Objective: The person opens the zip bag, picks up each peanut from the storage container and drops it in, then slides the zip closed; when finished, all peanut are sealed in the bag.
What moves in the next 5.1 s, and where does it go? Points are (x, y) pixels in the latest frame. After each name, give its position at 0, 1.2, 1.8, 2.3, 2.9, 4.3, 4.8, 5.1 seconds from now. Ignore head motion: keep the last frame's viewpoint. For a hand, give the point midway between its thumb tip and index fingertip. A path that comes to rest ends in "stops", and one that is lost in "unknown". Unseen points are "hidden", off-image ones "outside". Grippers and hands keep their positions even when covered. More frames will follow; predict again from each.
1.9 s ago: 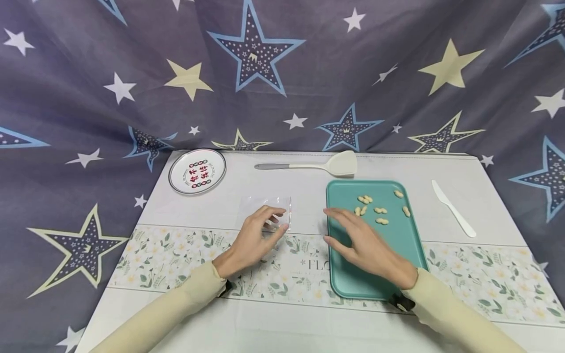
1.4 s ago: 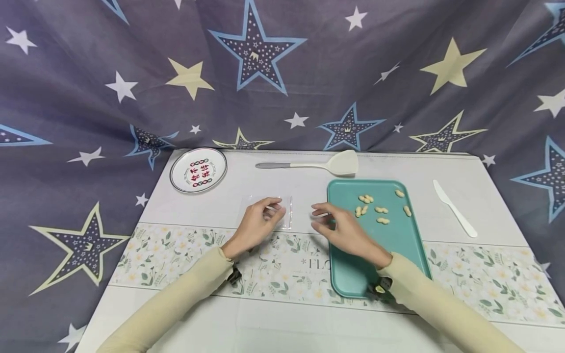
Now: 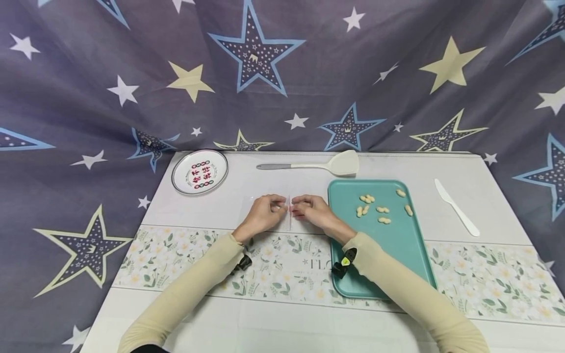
left hand: (281, 203) (284, 206) (284, 203) (283, 204) (281, 205) (291, 210) stops

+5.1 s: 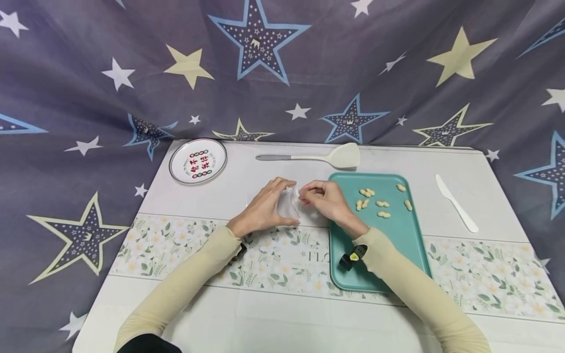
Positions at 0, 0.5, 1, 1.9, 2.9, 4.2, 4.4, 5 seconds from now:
peanut in shell: (384, 215) (384, 215) (384, 215) (384, 215) (384, 215) (375, 212) (369, 208) (346, 200)
right hand: (295, 192) (287, 198) (289, 193) (314, 187) (372, 197) (368, 212) (363, 208) (340, 201)

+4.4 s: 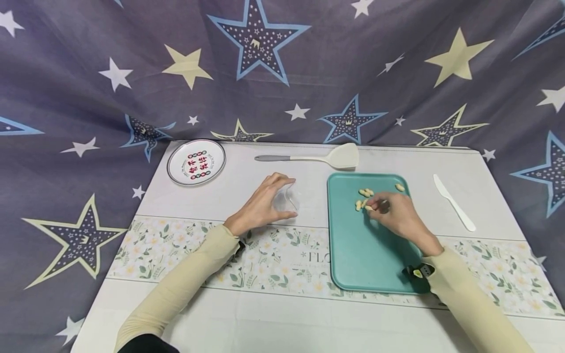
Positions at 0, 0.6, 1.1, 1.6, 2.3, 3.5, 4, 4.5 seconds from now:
peanut in shell: (369, 208) (346, 200) (321, 199) (307, 198) (300, 203) hidden hidden hidden
right hand: (363, 208) (340, 202) (314, 201) (301, 200) (297, 202) (328, 206) (353, 209) (371, 203)

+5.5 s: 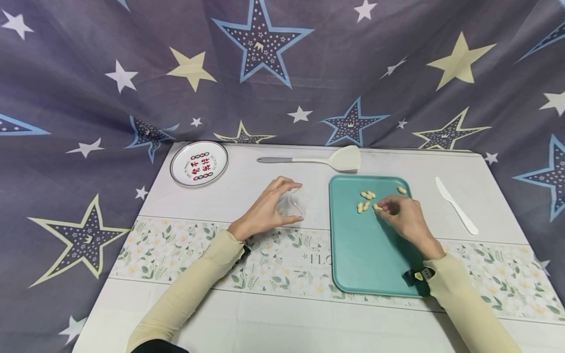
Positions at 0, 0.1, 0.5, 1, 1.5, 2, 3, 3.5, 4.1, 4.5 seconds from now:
peanut in shell: (378, 208) (378, 208) (374, 206) (360, 205) (340, 203) (322, 200) (303, 202) hidden hidden hidden
right hand: (371, 208) (371, 208) (367, 207) (353, 205) (334, 205) (315, 202) (296, 205) (301, 202) (314, 202) (329, 205)

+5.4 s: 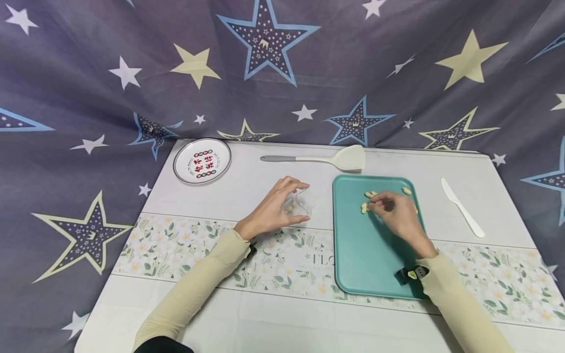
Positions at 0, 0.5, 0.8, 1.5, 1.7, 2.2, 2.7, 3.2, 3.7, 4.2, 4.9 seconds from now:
peanut in shell: (370, 206) (370, 206) (370, 204) (372, 206) (372, 204) (362, 201) (343, 201) (319, 200) (307, 201) (306, 204) hidden
right hand: (364, 203) (363, 203) (365, 204) (367, 206) (366, 204) (354, 200) (335, 201) (311, 201) (301, 202) (302, 205) (322, 206)

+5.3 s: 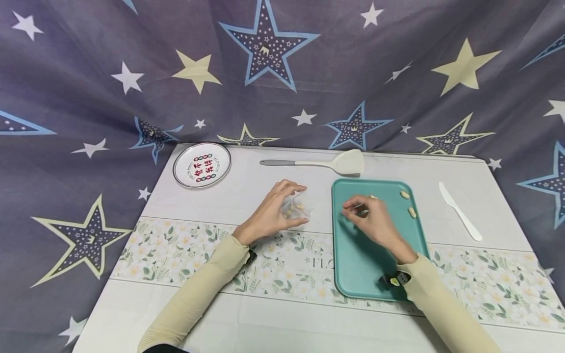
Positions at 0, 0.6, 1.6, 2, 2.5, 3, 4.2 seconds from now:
peanut in shell: hidden hidden (360, 210) (357, 210) (356, 206) (345, 204) (302, 207)
right hand: (337, 209) (353, 207) (354, 208) (351, 210) (350, 206) (338, 204) (298, 208)

